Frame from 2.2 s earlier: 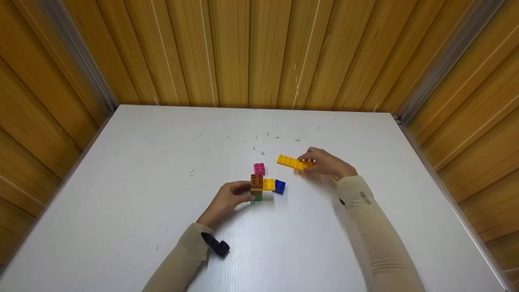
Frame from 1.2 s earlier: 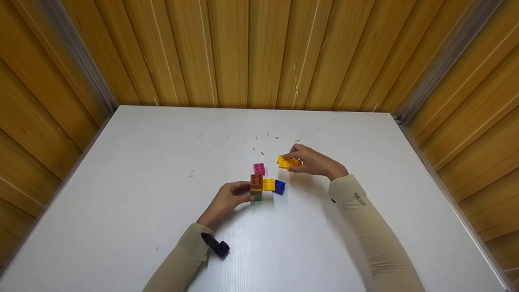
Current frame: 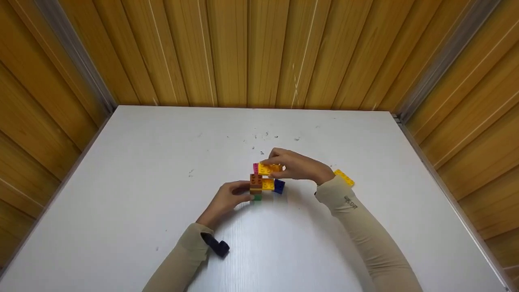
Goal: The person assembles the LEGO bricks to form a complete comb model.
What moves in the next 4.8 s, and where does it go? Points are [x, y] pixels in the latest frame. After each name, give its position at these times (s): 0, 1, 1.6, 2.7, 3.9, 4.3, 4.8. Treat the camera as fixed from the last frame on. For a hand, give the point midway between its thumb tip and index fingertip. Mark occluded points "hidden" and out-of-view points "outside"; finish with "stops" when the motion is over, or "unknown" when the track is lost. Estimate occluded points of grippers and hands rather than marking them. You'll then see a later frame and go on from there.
yellow 2x4 LEGO plate: [270, 169] [263, 173] [261, 175] stops
right hand: [270, 174] [264, 178] [263, 180] stops

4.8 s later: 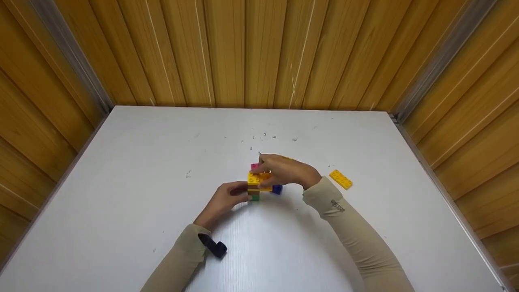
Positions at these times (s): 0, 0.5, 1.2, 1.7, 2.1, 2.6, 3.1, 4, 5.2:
blue square LEGO brick: [277, 189] [277, 189] [277, 189] [277, 189] [277, 189] [278, 187] [279, 186] [282, 182] [282, 170]
right hand: [260, 183] [260, 184] [263, 182] [272, 184] [278, 187] [280, 191] [282, 189] [283, 187] [283, 174]

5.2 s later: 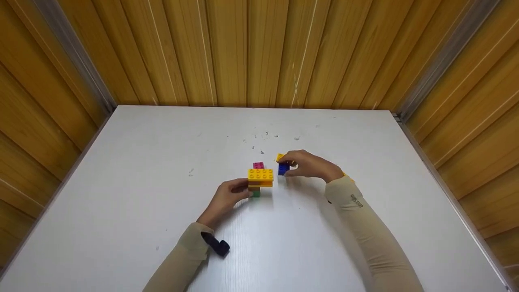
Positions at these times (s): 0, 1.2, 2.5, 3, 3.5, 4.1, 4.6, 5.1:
blue square LEGO brick: [284, 169] [271, 160] [255, 171] stops
right hand: [285, 173] [275, 164] [257, 175] [258, 175] [258, 176] [259, 177] [258, 175] [263, 161]

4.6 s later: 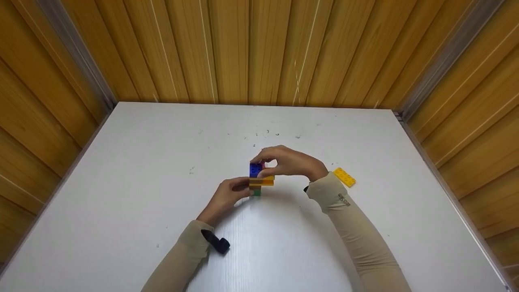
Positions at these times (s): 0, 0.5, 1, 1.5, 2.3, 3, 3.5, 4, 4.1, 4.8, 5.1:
right hand: [259, 174] [265, 160] [263, 163] [263, 168] [270, 166] [277, 161] [288, 161] [289, 165] [290, 164] [287, 161] [285, 160]

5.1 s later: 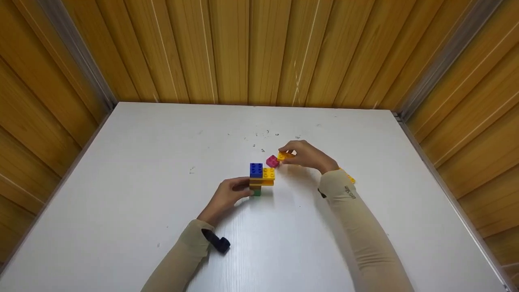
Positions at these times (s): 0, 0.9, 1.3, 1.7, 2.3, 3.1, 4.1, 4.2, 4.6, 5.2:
yellow 2x4 LEGO plate: [286, 156] [273, 154] [269, 157] [263, 164] stops
right hand: [285, 160] [272, 160] [266, 163] [261, 168] [260, 170] [259, 172] [259, 173] [259, 173] [260, 169] [268, 159]

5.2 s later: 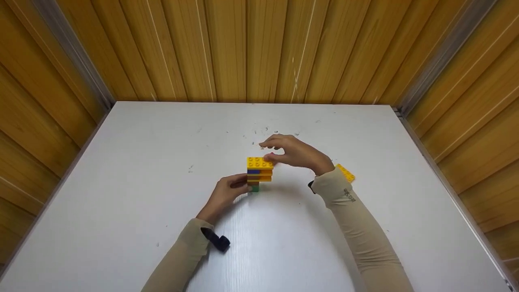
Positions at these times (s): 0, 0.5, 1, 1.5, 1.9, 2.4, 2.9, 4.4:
pink square LEGO brick: [273, 160] [273, 160] [273, 160] [273, 156] [276, 157] [278, 158] [280, 158] [280, 149]
right hand: [267, 156] [275, 153] [278, 157] [275, 160] [274, 162] [279, 161] [281, 161] [282, 151]

